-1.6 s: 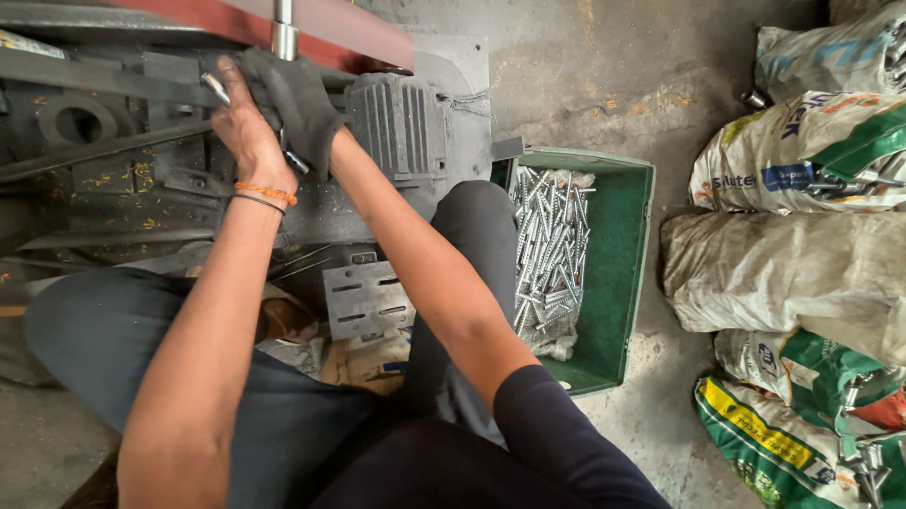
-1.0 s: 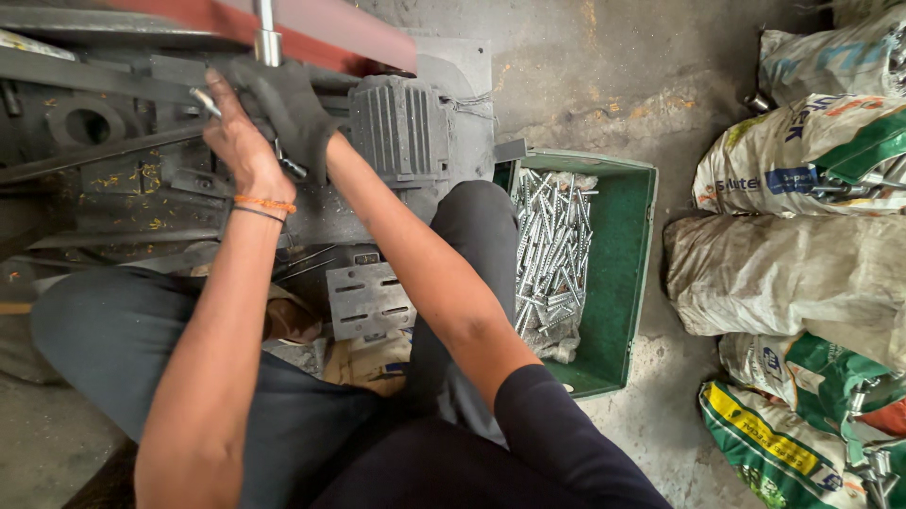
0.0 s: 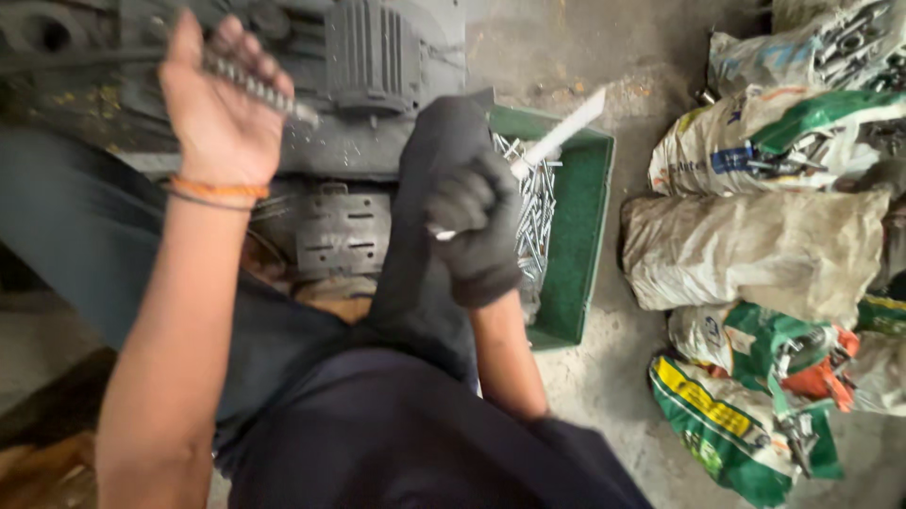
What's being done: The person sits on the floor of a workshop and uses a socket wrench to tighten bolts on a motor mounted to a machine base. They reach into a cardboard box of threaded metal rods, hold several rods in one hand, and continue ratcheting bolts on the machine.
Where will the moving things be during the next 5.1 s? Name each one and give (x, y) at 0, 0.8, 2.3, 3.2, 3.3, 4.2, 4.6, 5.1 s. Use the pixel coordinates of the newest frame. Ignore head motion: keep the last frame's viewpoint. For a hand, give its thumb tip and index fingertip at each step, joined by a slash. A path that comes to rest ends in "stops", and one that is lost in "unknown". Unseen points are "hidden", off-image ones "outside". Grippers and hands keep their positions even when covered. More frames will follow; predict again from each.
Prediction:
steel rod tool with handle: (515, 170) (410, 241) (270, 82) (261, 67) (261, 67) (249, 42) (260, 29) (257, 9)
perforated metal tube: (255, 86) (258, 16) outside outside outside outside outside outside
left hand: (174, 11)/(226, 33) outside (271, 89)/(278, 93) (260, 76)/(266, 83) (257, 75)/(266, 82) (239, 45)/(247, 53) (248, 29)/(261, 40) (241, 5)/(252, 11)
right hand: (489, 144)/(498, 196) (394, 252)/(396, 250) (231, 96)/(241, 105) (214, 65)/(218, 77) (216, 66)/(220, 76) (196, 41)/(203, 57) (205, 36)/(205, 41) (213, 10)/(219, 35)

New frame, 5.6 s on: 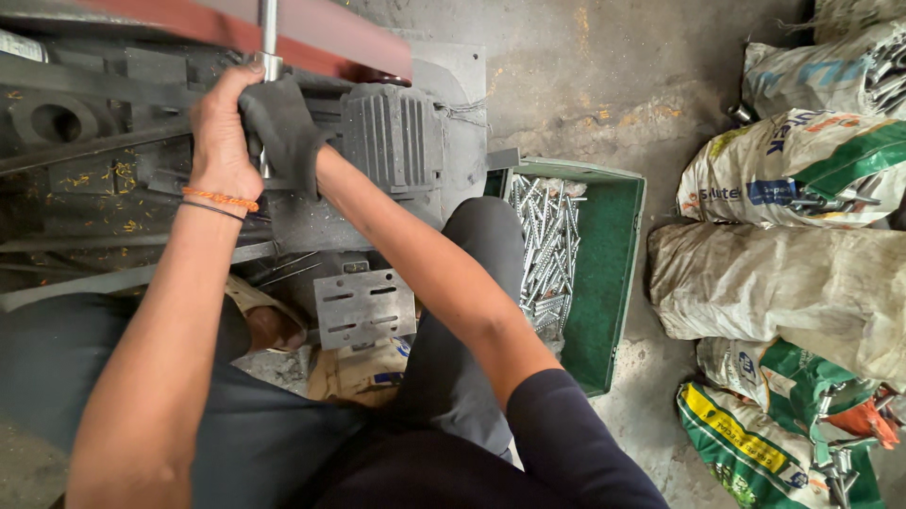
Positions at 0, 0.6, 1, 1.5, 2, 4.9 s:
steel rod tool with handle: (268, 68) (273, 55) (285, 53) (286, 53) (281, 53) (334, 163)
perforated metal tube: (269, 17) (274, 12) (287, 9) (290, 9) (283, 8) (35, 9)
left hand: (253, 66)/(264, 68) (256, 49)/(268, 56) (266, 50)/(278, 61) (271, 56)/(282, 62) (262, 57)/(276, 67) outside
right hand: (213, 83)/(220, 102) (235, 67)/(235, 90) (250, 56)/(245, 80) (249, 51)/(244, 74) (237, 49)/(234, 72) (324, 191)/(333, 181)

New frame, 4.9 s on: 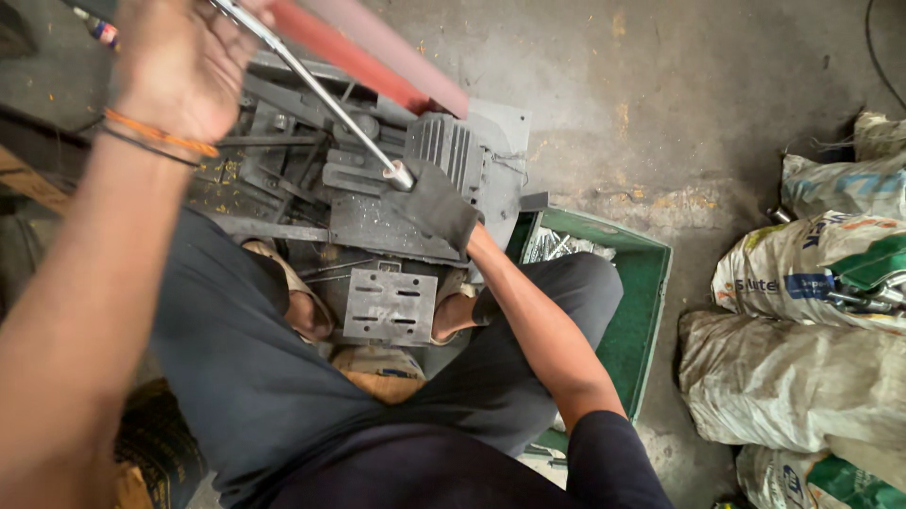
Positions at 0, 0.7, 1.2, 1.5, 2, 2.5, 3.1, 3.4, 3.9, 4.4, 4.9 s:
steel rod tool with handle: (399, 175) (382, 169) (369, 160) (366, 148) (366, 115) (376, 88) (379, 87) (378, 88) (365, 87) (339, 132) (395, 172)
perforated metal tube: (248, 20) (378, 92) (385, 95) (383, 81) (383, 61) (384, 60) (388, 59) (387, 60) (372, 55) (343, 67) (425, 85)
left hand: outside (383, 160)/(393, 170) (359, 155)/(370, 164) (354, 141)/(365, 153) (354, 107)/(365, 122) (367, 78)/(372, 98) (372, 76)/(370, 96) (373, 75)/(360, 95) (355, 78)/(365, 88) (327, 117)/(345, 124) (393, 177)/(388, 172)
right hand: (386, 196)/(395, 190) (359, 176)/(361, 187) (338, 159)/(342, 174) (333, 142)/(333, 159) (330, 106)/(329, 116) (346, 87)/(341, 103) (355, 81)/(345, 97) (353, 80)/(345, 96) (331, 81)/(331, 93) (306, 124)/(312, 136) (361, 203)/(356, 181)

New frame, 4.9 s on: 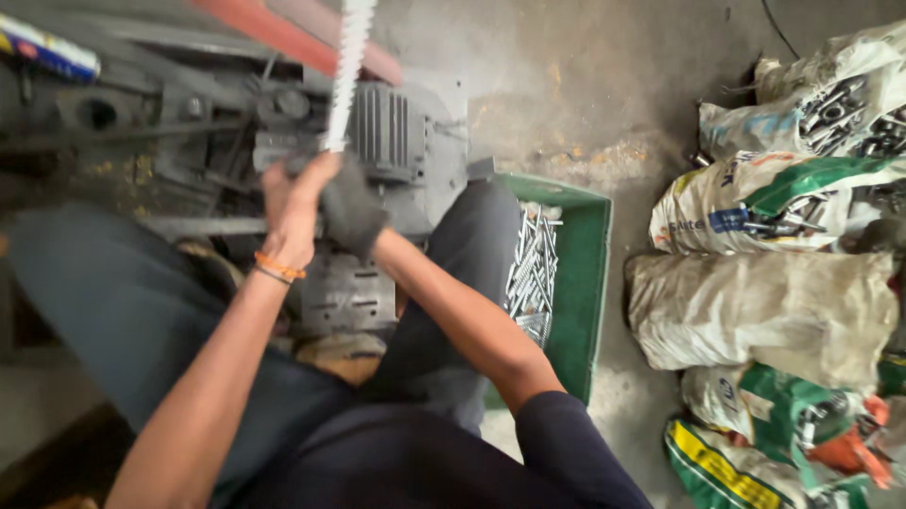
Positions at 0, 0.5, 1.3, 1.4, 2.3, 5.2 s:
steel rod tool with handle: (333, 147) (557, 254) (498, 87) (490, 90) (484, 98) (472, 108)
left hand: (331, 151)/(325, 147) (308, 241)/(304, 206) unknown
right hand: (300, 183)/(291, 160) (607, 231)/(581, 215) (492, 32)/(470, 40) (486, 33)/(467, 42) (486, 45)/(473, 57) (470, 53)/(480, 76)

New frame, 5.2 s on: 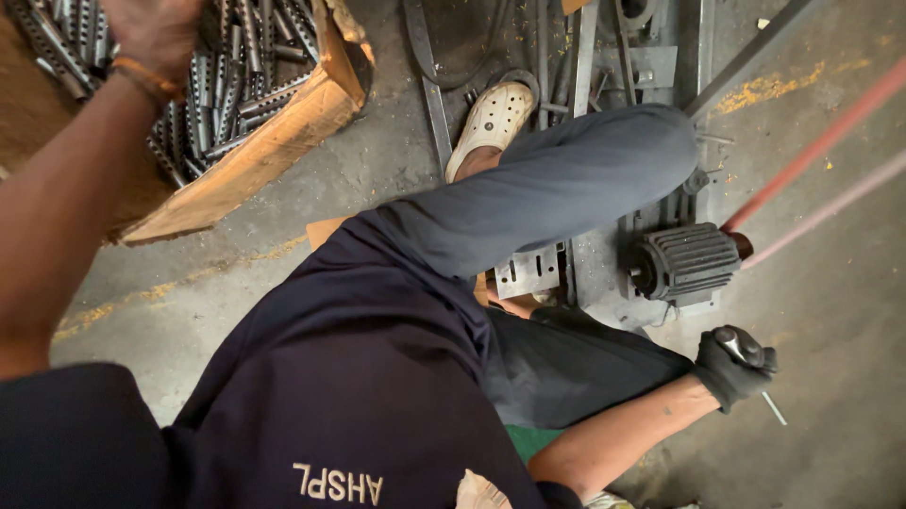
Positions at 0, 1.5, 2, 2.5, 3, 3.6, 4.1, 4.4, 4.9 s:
steel rod tool with handle: (732, 345) (729, 343) (760, 357) (576, 313) (618, 334) (627, 340) (702, 267) (704, 230) (681, 223)
bunch of perforated metal tubes: hidden outside outside (674, 101) (751, 172) (771, 203) (718, 183) (704, 175) (684, 176)
perforated metal tube: hidden hidden hidden hidden hidden (788, 231) (779, 244) (776, 212) (755, 205)
right hand: (791, 340)/(772, 353) (790, 344)/(768, 360) (794, 358)/(761, 349) (585, 334)/(559, 316) (623, 350)/(589, 329) (625, 340)/(606, 328) (698, 248)/(683, 253) (695, 214)/(688, 218) (675, 207)/(673, 201)

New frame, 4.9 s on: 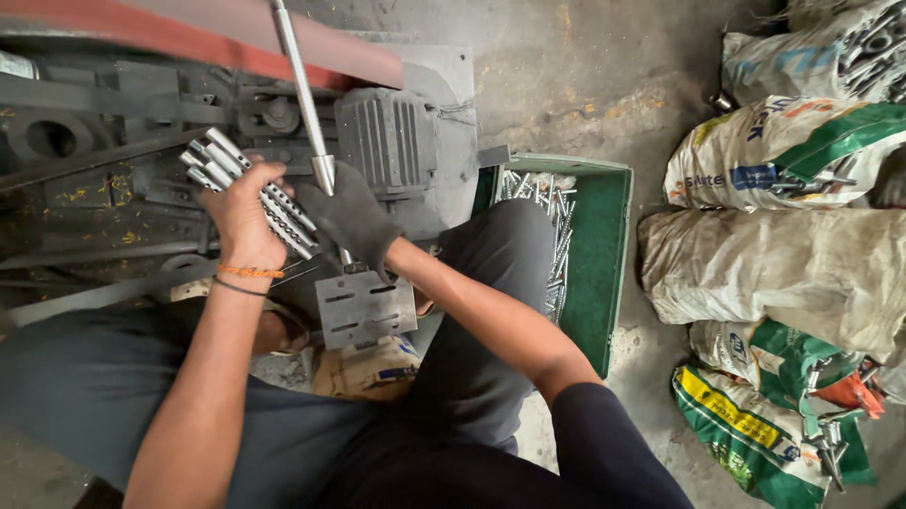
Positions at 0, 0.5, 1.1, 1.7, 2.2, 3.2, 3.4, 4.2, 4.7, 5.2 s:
steel rod tool with handle: (323, 173) (320, 169) (313, 162) (305, 149) (310, 135) (320, 94) (327, 87) (297, 68) (296, 65) (289, 64)
bunch of perforated metal tubes: (251, 192) (246, 194) (238, 189) (231, 186) (234, 188) (248, 184) (249, 182) (238, 195) stops
perforated metal tube: (299, 79) (296, 77) (292, 72) (286, 64) (298, 62) (311, 40) (319, 35) (293, 33) (292, 29) (285, 27)
left hand: (276, 161)/(254, 154) (268, 161)/(248, 157) (259, 159)/(242, 156) (253, 159)/(237, 156) (252, 160)/(237, 156) (268, 155)/(251, 154) (268, 156)/(253, 155) (258, 167)/(239, 160) stops
right hand: (298, 188)/(294, 181) (288, 188)/(295, 191) (285, 181)/(284, 184) (276, 165)/(280, 180) (284, 152)/(291, 164) (287, 111)/(292, 123) (293, 104)/(298, 117) (263, 85)/(252, 110) (259, 78)/(254, 99) (258, 80)/(266, 105)

